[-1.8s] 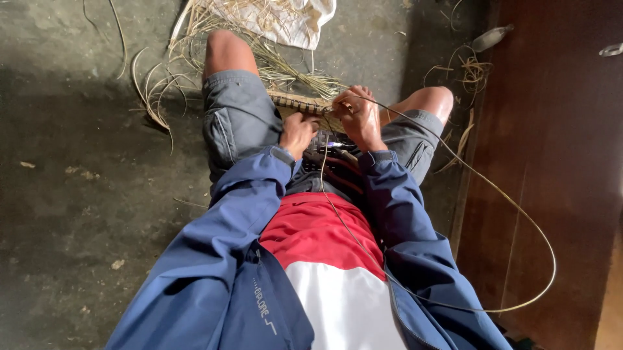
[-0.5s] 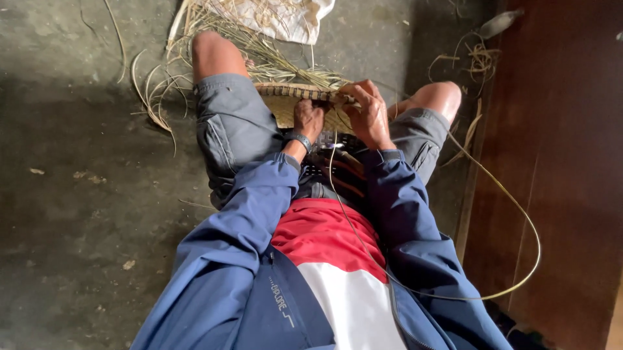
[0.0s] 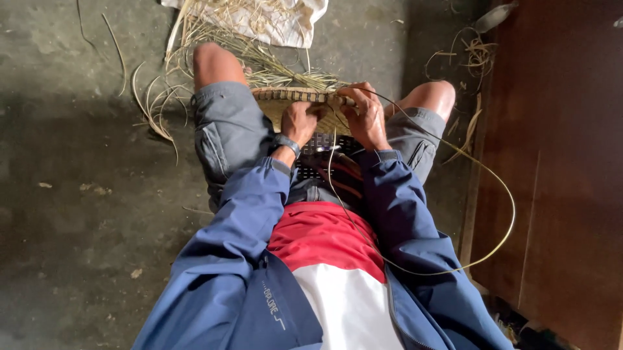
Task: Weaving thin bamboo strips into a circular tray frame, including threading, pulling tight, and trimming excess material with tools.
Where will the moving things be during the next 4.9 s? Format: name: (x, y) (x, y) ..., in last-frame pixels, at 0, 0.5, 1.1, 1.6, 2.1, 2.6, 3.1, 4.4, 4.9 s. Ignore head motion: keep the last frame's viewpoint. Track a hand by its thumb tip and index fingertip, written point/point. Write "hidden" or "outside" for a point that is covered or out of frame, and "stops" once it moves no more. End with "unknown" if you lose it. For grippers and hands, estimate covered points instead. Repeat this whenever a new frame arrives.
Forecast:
long thin bamboo strip: (512, 219) (471, 204) (337, 31) (393, 32) (370, 72) (336, 109) (308, 134) (293, 80) (340, 118)
left hand: (315, 119)/(314, 107) (310, 112)/(313, 107) (324, 113)/(325, 112) (315, 119)/(313, 122) (317, 118)/(320, 115) (317, 125)/(313, 115) (320, 123)/(317, 117) (331, 112)/(332, 121) (330, 114)/(330, 122)
right hand: (342, 106)/(339, 93) (340, 106)/(339, 92) (340, 108)/(339, 95) (343, 112)/(341, 98) (341, 112)/(339, 96) (342, 115)/(340, 98) (341, 112)/(345, 89) (339, 80)/(342, 77) (350, 46)/(352, 52)

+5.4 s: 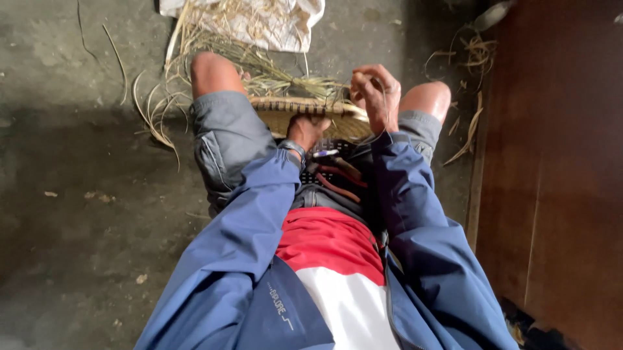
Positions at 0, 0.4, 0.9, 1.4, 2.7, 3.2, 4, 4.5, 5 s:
round woven bamboo tray: (311, 118) (310, 113) (311, 112) (312, 114) (325, 121) (323, 120) stops
long thin bamboo strip: (341, 112) (331, 119) (332, 118) (327, 122) (318, 218) (260, 243) (179, 276) (243, 237) (253, 232)
thin metal awl: (356, 86) (358, 92) (360, 98) (350, 99) (355, 102) (355, 99) (358, 101) (363, 99) (363, 99)
left hand: (328, 121)/(319, 130) (322, 127)/(320, 127) (326, 119)/(320, 123) (318, 130)/(314, 130) (247, 325)/(260, 320) unknown
right hand: (354, 75)/(353, 72) (342, 79)/(343, 77) (342, 83)/(343, 83) (333, 91)/(337, 91) (354, 88)/(356, 94) stops

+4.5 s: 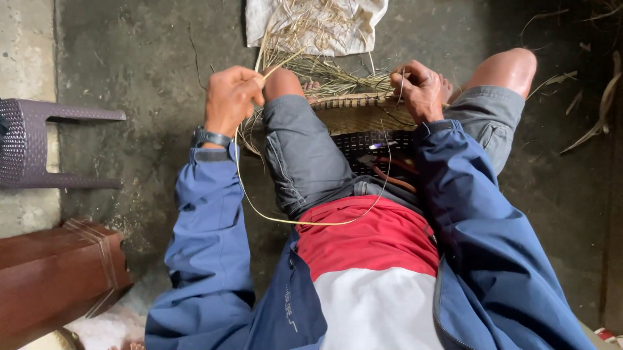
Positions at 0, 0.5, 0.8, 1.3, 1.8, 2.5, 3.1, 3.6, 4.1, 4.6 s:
long thin bamboo strip: (284, 221) (295, 217) (297, 218) (307, 214) (321, 213) (328, 217) (331, 235) (333, 201) (318, 163) (321, 169)
thin metal awl: (402, 86) (401, 86) (402, 86) (400, 89) (411, 93) (405, 91) (383, 99) hidden hidden hidden
left hand: (260, 82)/(264, 86) (276, 72)/(278, 77) (278, 75)/(281, 79) (305, 87)/(305, 90) (334, 78)/(337, 81) (355, 85)/(354, 89) (371, 92)/(374, 99) (348, 113)/(355, 100) (359, 117)/(344, 111) (349, 122)/(347, 109)
right hand: (391, 73)/(395, 80) (390, 74)/(394, 80) (390, 75)/(394, 79) (388, 78)/(392, 83) (402, 93)/(404, 90) (401, 93)/(401, 89) (383, 99)/(381, 95) (423, 69)/(420, 66) (495, 29)/(480, 31) (392, 75)/(388, 79)

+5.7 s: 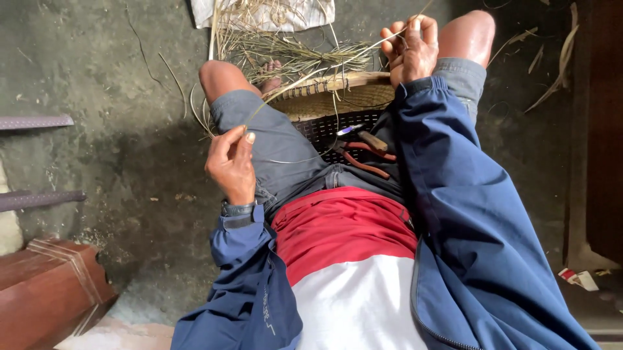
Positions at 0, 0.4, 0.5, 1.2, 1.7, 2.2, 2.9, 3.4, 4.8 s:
long thin bamboo strip: (255, 113) (260, 116) (262, 118) (229, 134) (244, 169) (276, 163) (285, 69) (240, 108) (230, 136)
left hand: (250, 133)/(244, 129) (266, 151)/(260, 151) (273, 148)/(264, 151) (213, 150)/(212, 150) (242, 178)/(238, 170) (271, 153)/(277, 136) (334, 97)/(319, 81) (325, 101)/(315, 88) (321, 92)/(318, 90)
right hand: (414, 20)/(410, 23) (404, 23)/(399, 29) (400, 22)/(396, 30) (398, 27)/(395, 34) (399, 27)/(396, 32) (400, 29)/(397, 29) (391, 34)/(380, 34) (347, 59)/(341, 62) (337, 81)/(338, 83)

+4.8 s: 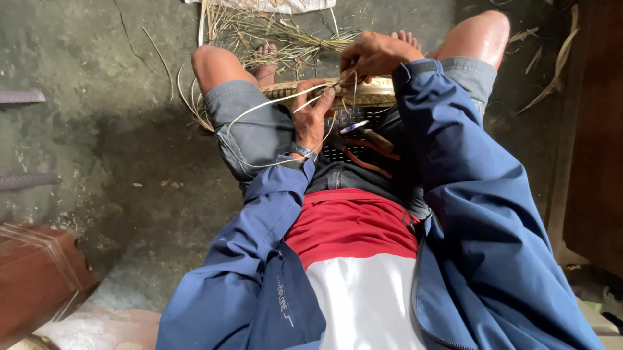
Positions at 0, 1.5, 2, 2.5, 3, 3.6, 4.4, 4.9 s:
long thin bamboo strip: (230, 131) (257, 172) (267, 170) (246, 159) (247, 154) (234, 136) (223, 82) (222, 80)
left hand: (330, 90)/(325, 86) (309, 83)/(304, 79) (317, 83)/(311, 79) (317, 85)/(311, 81) (318, 84)/(313, 81) (316, 86)/(311, 82) (315, 80)/(312, 79) (318, 78)/(313, 71)
right hand: (346, 77)/(346, 80) (328, 91)/(333, 97) (326, 89)/(335, 96) (336, 105)/(336, 108) (340, 102)/(339, 99) (331, 101)/(333, 102) (331, 105)/(332, 109) (330, 106)/(332, 108)

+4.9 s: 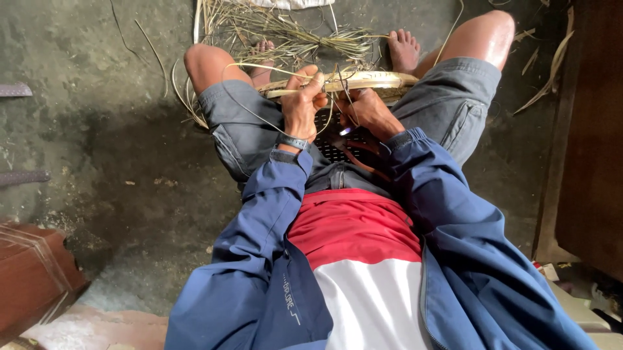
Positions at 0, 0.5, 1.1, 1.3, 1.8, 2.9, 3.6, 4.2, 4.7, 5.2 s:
long thin bamboo strip: (224, 78) (236, 82) (253, 113) (260, 105) (260, 102) (266, 115) (258, 115) (251, 121) (244, 100) (231, 105)
left hand: (322, 78)/(317, 70) (330, 74)/(325, 59) (326, 71)/(325, 66) (327, 72)/(326, 67) (320, 67)/(321, 64) (327, 74)/(327, 67) stops
right hand: (334, 106)/(335, 108) (338, 89)/(339, 95) (345, 101)/(334, 97) (341, 96)/(335, 98) (341, 99)/(331, 91) (335, 86)/(333, 87) (325, 92)/(328, 94) (333, 94)/(332, 97) (328, 84)/(326, 94) (329, 99)/(333, 94)

